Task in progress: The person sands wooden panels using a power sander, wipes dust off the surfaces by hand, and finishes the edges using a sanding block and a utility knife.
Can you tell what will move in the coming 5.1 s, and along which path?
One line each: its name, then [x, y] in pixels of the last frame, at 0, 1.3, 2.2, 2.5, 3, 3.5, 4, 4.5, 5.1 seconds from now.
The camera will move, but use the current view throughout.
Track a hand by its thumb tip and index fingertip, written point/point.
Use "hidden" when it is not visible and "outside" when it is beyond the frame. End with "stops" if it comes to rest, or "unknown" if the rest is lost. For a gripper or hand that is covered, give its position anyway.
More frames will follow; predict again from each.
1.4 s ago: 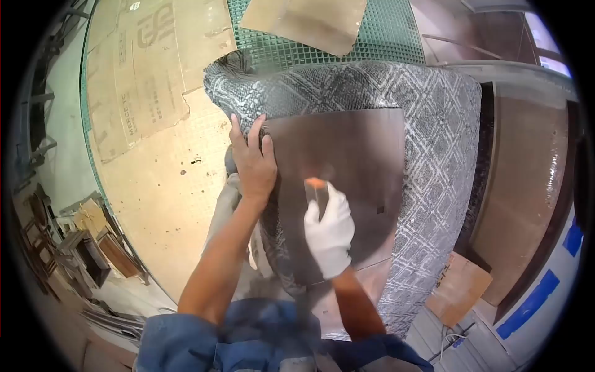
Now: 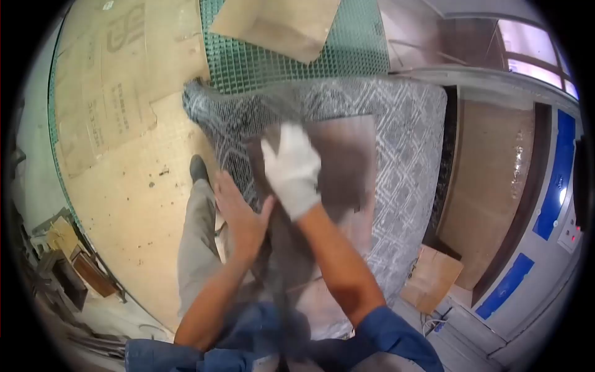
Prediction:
sanding block with orange edge: hidden [250, 172] [259, 111] [234, 172] [265, 197] [246, 116] [276, 98] [267, 134] [252, 178]
left hand: [268, 199]/[228, 174] [285, 248]/[247, 227] [284, 251]/[250, 237] [240, 152]/[244, 125] [274, 141]/[295, 123] [265, 137]/[287, 123] [284, 139]/[308, 114] [284, 140]/[302, 120] [293, 144]/[309, 125]
right hand: [268, 152]/[282, 142] [257, 177]/[270, 162] [277, 120]/[296, 108] [262, 201]/[274, 177] [312, 219]/[318, 223] [302, 155]/[305, 164] [331, 137]/[333, 143] [335, 150]/[335, 154] [331, 213]/[329, 217]

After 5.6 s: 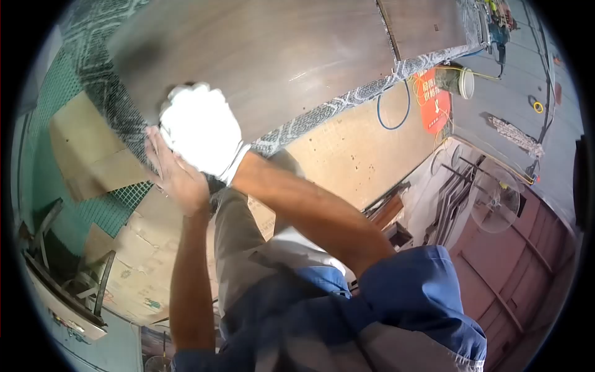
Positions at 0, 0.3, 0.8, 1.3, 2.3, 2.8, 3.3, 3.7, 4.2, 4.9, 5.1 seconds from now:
sanding block with orange edge: [177, 98] [190, 99] [202, 88] [261, 76] [228, 95] [450, 11] outside stops
orange air blow gun: hidden hidden hidden hidden hidden outside outside outside [533, 39] [453, 40] [366, 90]
left hand: [175, 151]/[154, 130] [171, 156]/[160, 127] [169, 103]/[139, 89] [167, 101]/[135, 91] [169, 99]/[135, 96] [163, 134]/[147, 130] [387, 160]/[370, 161] [422, 160]/[407, 163] [430, 89]/[421, 73] [350, 97]/[326, 83] [358, 94]/[331, 84]
right hand: [173, 120]/[184, 109] [194, 114]/[202, 101] [234, 87]/[247, 85] [303, 63]/[309, 61] [250, 74]/[251, 73] [462, 2]/outside [493, 26]/[491, 23] [476, 12]/[474, 8] [529, 51]/[526, 45] [453, 63]/[448, 55] [389, 98]/[374, 81]

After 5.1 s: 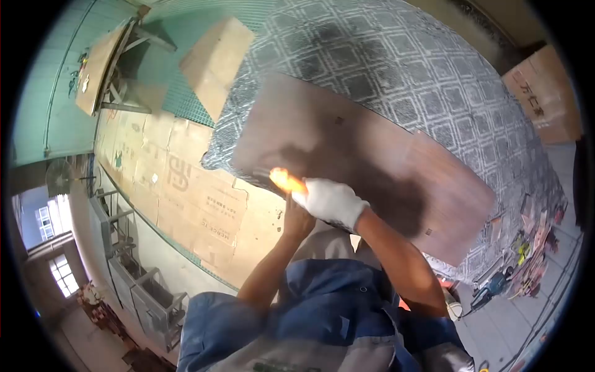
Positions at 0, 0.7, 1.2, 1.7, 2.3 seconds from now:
orange air blow gun: [287, 181] [427, 250] [494, 295] [536, 249] hidden
reddish-brown wooden panel: [442, 200] [442, 200] [442, 200] [436, 204] [454, 236]
left hand: [320, 208]/[313, 188] [325, 203]/[322, 173] [365, 222]/[376, 199] [365, 216]/[354, 212] [391, 251]/[394, 243]
right hand: [293, 194]/[308, 192] [419, 265]/[423, 268] [491, 315]/[497, 310] [462, 252]/[475, 245] [493, 264]/[489, 260]

